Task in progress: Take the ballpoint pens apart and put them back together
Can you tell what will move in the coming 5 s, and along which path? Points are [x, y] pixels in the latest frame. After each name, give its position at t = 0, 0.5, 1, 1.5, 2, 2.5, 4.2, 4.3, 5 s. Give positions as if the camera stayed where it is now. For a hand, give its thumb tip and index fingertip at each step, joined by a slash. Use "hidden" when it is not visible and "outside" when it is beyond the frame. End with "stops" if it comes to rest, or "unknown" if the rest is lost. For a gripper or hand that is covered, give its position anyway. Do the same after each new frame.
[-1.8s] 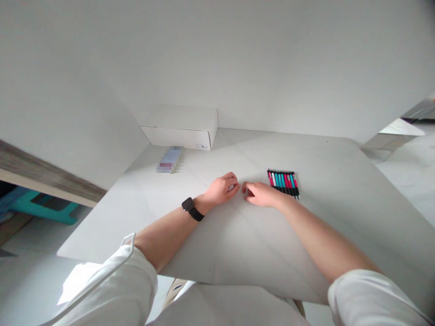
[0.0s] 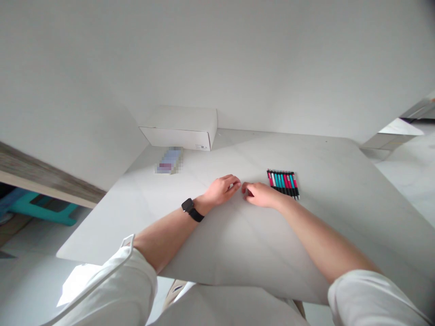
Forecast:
bunch of ballpoint pens: [283, 183] [283, 183] [283, 183] [283, 183] [283, 183] [282, 184] [208, 184] stops
left hand: [240, 185]/[240, 187] [239, 185]/[241, 187] [239, 185]/[241, 187] [239, 185]/[240, 185] [253, 182]/[252, 175] [280, 180]/[274, 172] [206, 183]/[206, 173] [204, 182]/[205, 174] [196, 178]/[194, 173]
right hand: [247, 198]/[244, 194] [247, 197]/[244, 194] [247, 197]/[244, 194] [250, 190]/[247, 187] [294, 174]/[293, 168] [285, 184]/[288, 186] [206, 185]/[212, 177] [207, 185]/[213, 177] [210, 185]/[215, 177]

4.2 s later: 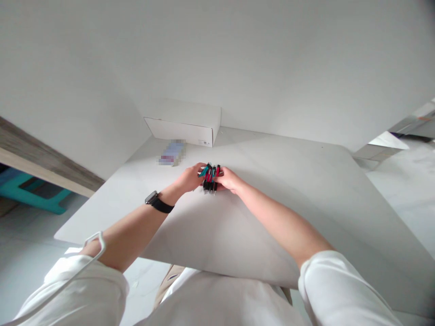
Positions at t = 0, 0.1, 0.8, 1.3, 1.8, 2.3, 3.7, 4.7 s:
red ballpoint pen: [217, 177] [218, 177] [219, 176] [218, 176] [213, 169] [190, 174] hidden hidden
teal pen barrel with black clip: hidden hidden hidden hidden hidden [216, 179] [218, 178] [227, 177]
left hand: [208, 178]/[207, 168] [205, 177]/[206, 169] [197, 172]/[196, 168] [200, 172]/[200, 168] [215, 166]/[213, 168] [194, 168]/[194, 168] [215, 177]/[220, 170] [213, 180]/[218, 168]
right hand: [207, 179]/[213, 173] [208, 179]/[214, 173] [212, 180]/[217, 173] [212, 179]/[216, 173] [206, 175]/[213, 163] [223, 171]/[224, 165] [219, 177]/[222, 167] [230, 171]/[231, 167]

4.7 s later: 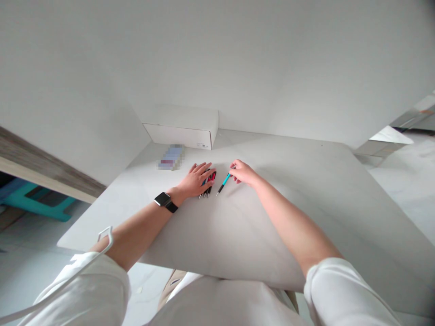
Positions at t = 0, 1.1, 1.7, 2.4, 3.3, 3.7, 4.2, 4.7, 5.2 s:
bunch of ballpoint pens: [207, 186] [201, 175] stops
teal pen barrel with black clip: [226, 179] [246, 177] [247, 176] [248, 179] [246, 181] [250, 183] [248, 182] [251, 181] [262, 175]
black pen grip section: [221, 188] [237, 176] [238, 177] hidden hidden hidden hidden hidden [233, 178]
left hand: [212, 182]/[217, 171] [240, 178]/[238, 177] [239, 178]/[237, 179] [241, 181]/[239, 179] [241, 182]/[239, 181] [241, 182]/[239, 182] [241, 182]/[238, 183] [238, 183]/[240, 182] [233, 179]/[231, 181]
right hand: [229, 173]/[230, 168] [253, 176]/[251, 180] [252, 178]/[251, 179] [250, 178]/[249, 182] [249, 182]/[249, 185] [249, 185]/[248, 183] [249, 184]/[248, 185] [255, 184]/[249, 181] [264, 177]/[259, 177]

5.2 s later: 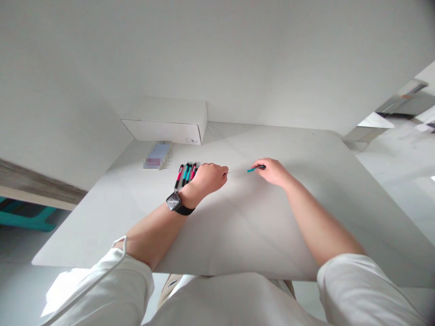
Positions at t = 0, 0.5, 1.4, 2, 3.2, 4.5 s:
teal pen barrel with black clip: [255, 168] [253, 181] [265, 170] [264, 173] hidden [266, 184]
left hand: [225, 175]/[224, 176] [225, 176]/[223, 177] [224, 177]/[223, 178] [224, 177]/[224, 178] [234, 174]/[232, 174] [228, 169]/[228, 170]
right hand: [257, 170]/[251, 170] [258, 179]/[252, 180] [268, 171]/[263, 172] [266, 177]/[265, 174] [244, 174]/[244, 175] [251, 166]/[251, 166]

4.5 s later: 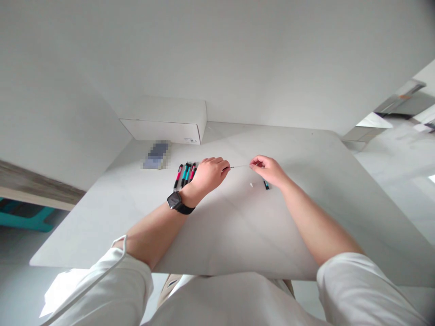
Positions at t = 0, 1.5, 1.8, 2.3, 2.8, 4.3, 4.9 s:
black pen grip section: [225, 169] [223, 172] [225, 170] [223, 169] [226, 172] [232, 164] [237, 159]
white ink refill: [241, 167] [245, 182] [245, 186] stops
small pen spring: hidden [228, 172] [231, 168] [233, 178] [231, 183] stops
left hand: [228, 169]/[228, 170] [226, 172]/[224, 173] [228, 169]/[227, 170] [227, 172]/[227, 165] [229, 176]/[231, 167] [227, 163]/[226, 167] [218, 163]/[220, 164]
right hand: [250, 166]/[251, 166] [241, 170]/[243, 170] [234, 169]/[234, 169] [235, 176]/[234, 177] [232, 169]/[231, 174] [235, 162]/[234, 167] [239, 161]/[240, 159]

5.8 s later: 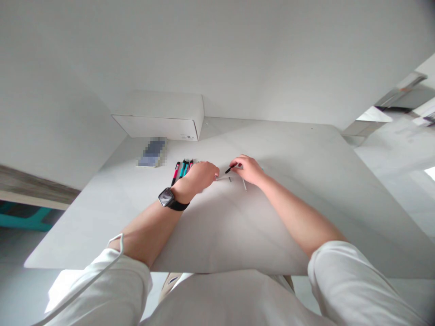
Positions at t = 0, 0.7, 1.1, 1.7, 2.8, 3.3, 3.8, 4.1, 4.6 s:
black pen grip section: [230, 169] [224, 180] stops
left hand: [213, 177]/[218, 177] [212, 171]/[217, 169] [164, 146]/[164, 141] [145, 164]/[151, 156] [147, 152]/[144, 140] [157, 149]/[148, 136] [162, 154]/[147, 139] stops
right hand: [232, 170]/[230, 168] [228, 174]/[222, 173] [233, 168]/[226, 165] stops

